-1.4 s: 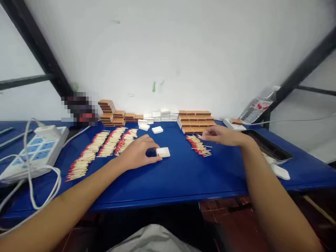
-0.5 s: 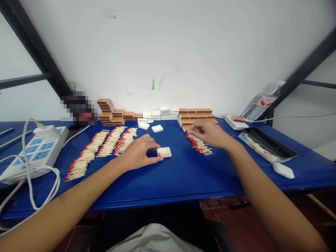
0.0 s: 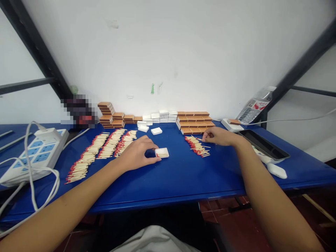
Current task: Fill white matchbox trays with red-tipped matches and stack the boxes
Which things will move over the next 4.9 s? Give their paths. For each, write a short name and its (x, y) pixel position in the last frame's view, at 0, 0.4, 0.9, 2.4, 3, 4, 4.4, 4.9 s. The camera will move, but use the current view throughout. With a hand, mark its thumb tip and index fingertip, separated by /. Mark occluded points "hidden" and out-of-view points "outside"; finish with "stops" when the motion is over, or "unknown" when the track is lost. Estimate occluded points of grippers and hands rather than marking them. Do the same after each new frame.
right hand: (200, 143)/(204, 143) (201, 142)/(206, 142) (200, 142)/(205, 143) (199, 128)/(202, 131) (204, 146)/(209, 146) (167, 150)/(167, 149) (203, 147)/(206, 147) (205, 157)/(207, 157)

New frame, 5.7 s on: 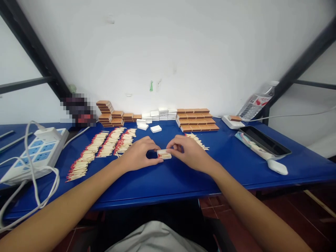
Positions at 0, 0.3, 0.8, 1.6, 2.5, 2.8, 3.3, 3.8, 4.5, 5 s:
small bunch of red-tipped matches: hidden hidden hidden hidden (205, 152) (205, 152) (204, 152) (204, 153) (166, 155) hidden
right hand: (169, 148)/(170, 150) (205, 146)/(205, 146) (207, 150)/(210, 153) (176, 147)/(176, 150) (207, 151)/(209, 153) (206, 151)/(208, 153) (206, 151)/(208, 152) (207, 152)/(209, 153) (171, 153)/(172, 155) (208, 151)/(208, 150)

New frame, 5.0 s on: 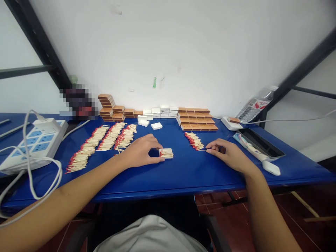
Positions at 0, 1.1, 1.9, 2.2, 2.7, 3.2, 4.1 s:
small bunch of red-tipped matches: hidden hidden (201, 146) (201, 149) (202, 152) (199, 153) (178, 153)
right hand: (206, 150)/(207, 148) (174, 149)/(174, 152) (203, 147)/(203, 146) (203, 148)/(205, 150) (204, 149)/(206, 152) (202, 151)/(205, 156) (182, 151)/(184, 155)

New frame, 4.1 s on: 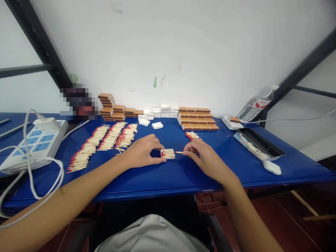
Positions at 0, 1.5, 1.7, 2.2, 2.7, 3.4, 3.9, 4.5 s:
small bunch of red-tipped matches: (180, 153) (172, 153) hidden hidden hidden hidden hidden hidden
small bunch of red-tipped matches: hidden hidden hidden (198, 149) (200, 150) (194, 152) (193, 152) (190, 149)
right hand: (184, 151)/(185, 155) (180, 151)/(180, 155) (177, 148)/(176, 151) (200, 148)/(200, 150) (207, 149)/(207, 152) (199, 152)/(201, 155) (196, 151)/(198, 154) (192, 148)/(196, 152)

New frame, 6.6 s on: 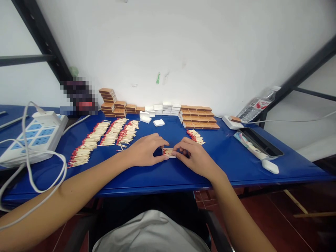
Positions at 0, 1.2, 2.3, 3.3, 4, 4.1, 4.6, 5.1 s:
white matchbox tray: (170, 153) (170, 153) (170, 152) (168, 148) stops
left hand: (169, 158)/(170, 148) (168, 158)/(169, 152) (166, 158)/(170, 145) (166, 160)/(169, 146) (162, 156)/(168, 148) (162, 152)/(171, 146) (162, 146)/(165, 149) (161, 148)/(170, 138)
right hand: (174, 152)/(174, 154) (175, 149)/(175, 152) (170, 154)/(168, 156) (162, 153)/(169, 156) (170, 149)/(170, 152) (170, 152)/(171, 154) (169, 155)/(172, 159) (173, 136)/(177, 148)

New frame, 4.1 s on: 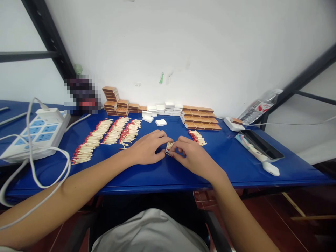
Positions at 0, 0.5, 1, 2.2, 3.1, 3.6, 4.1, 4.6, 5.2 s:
small bunch of red-tipped matches: hidden hidden hidden hidden hidden (203, 146) (200, 147) (199, 147) (175, 148)
left hand: (164, 151)/(173, 146) (164, 145)/(167, 148) (163, 147)/(172, 138) (169, 152)/(170, 151) (171, 151)/(174, 139) (171, 151)/(174, 142) (170, 153)/(175, 142) (170, 153)/(175, 142) (172, 155)/(176, 143)
right hand: (172, 152)/(173, 154) (170, 155)/(173, 158) (175, 135)/(178, 148) (172, 141)/(178, 153) (207, 146)/(207, 145) (205, 145)/(207, 148) (202, 145)/(205, 149) (201, 147)/(205, 150) (181, 148)/(182, 150)

